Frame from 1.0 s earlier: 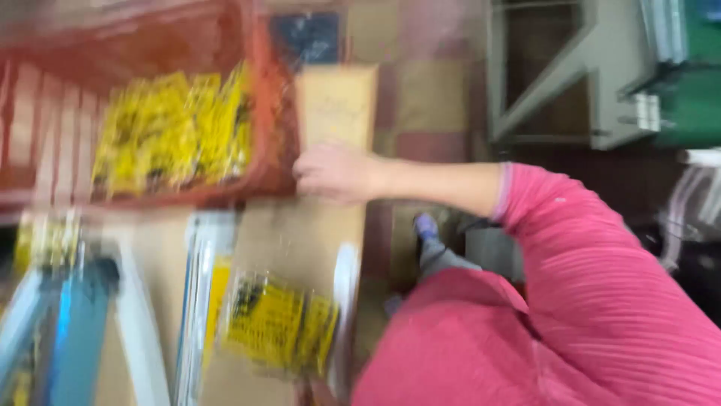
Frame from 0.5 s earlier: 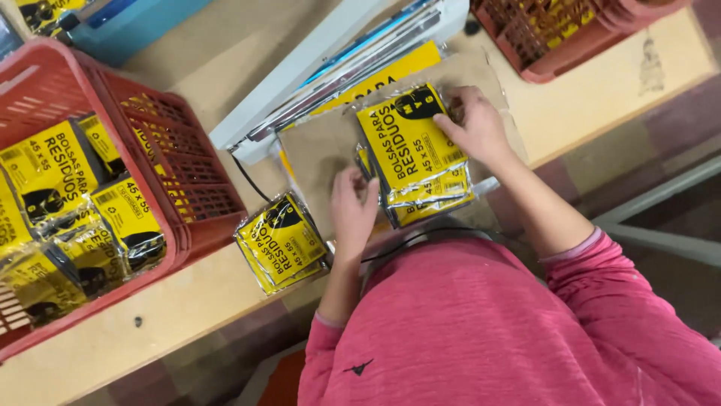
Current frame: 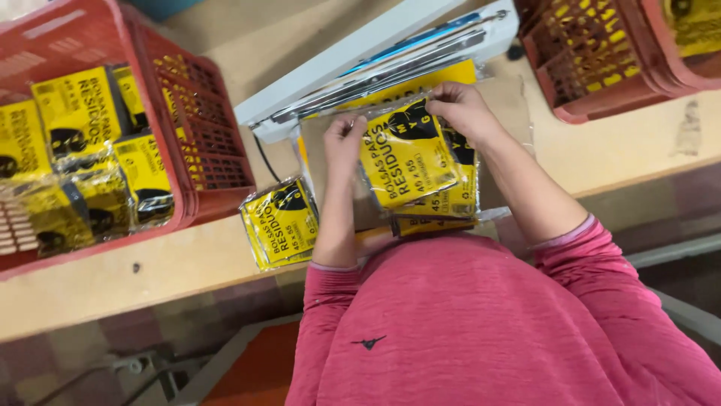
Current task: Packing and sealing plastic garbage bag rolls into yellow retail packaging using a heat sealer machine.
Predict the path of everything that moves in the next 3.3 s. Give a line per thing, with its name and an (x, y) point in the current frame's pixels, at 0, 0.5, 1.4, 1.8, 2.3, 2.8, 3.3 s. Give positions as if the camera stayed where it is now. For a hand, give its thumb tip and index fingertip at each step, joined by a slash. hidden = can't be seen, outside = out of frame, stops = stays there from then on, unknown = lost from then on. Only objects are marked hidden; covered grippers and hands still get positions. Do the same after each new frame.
yellow garbage bag packet: (408, 155) (371, 119) (368, 115) (359, 106) (366, 101) (371, 105) (374, 114)
white heat sealer arm: (366, 48) (366, 48) (366, 49) (366, 50) (377, 37) (397, 34) (392, 52)
left hand: (363, 119)/(360, 119) (325, 111)/(316, 122) (328, 109)/(319, 122) (358, 120)/(324, 116) (372, 123)/(326, 115) (375, 124)/(331, 121) (367, 130)/(335, 125)
right hand: (428, 105)/(429, 100) (396, 70)/(402, 70) unknown

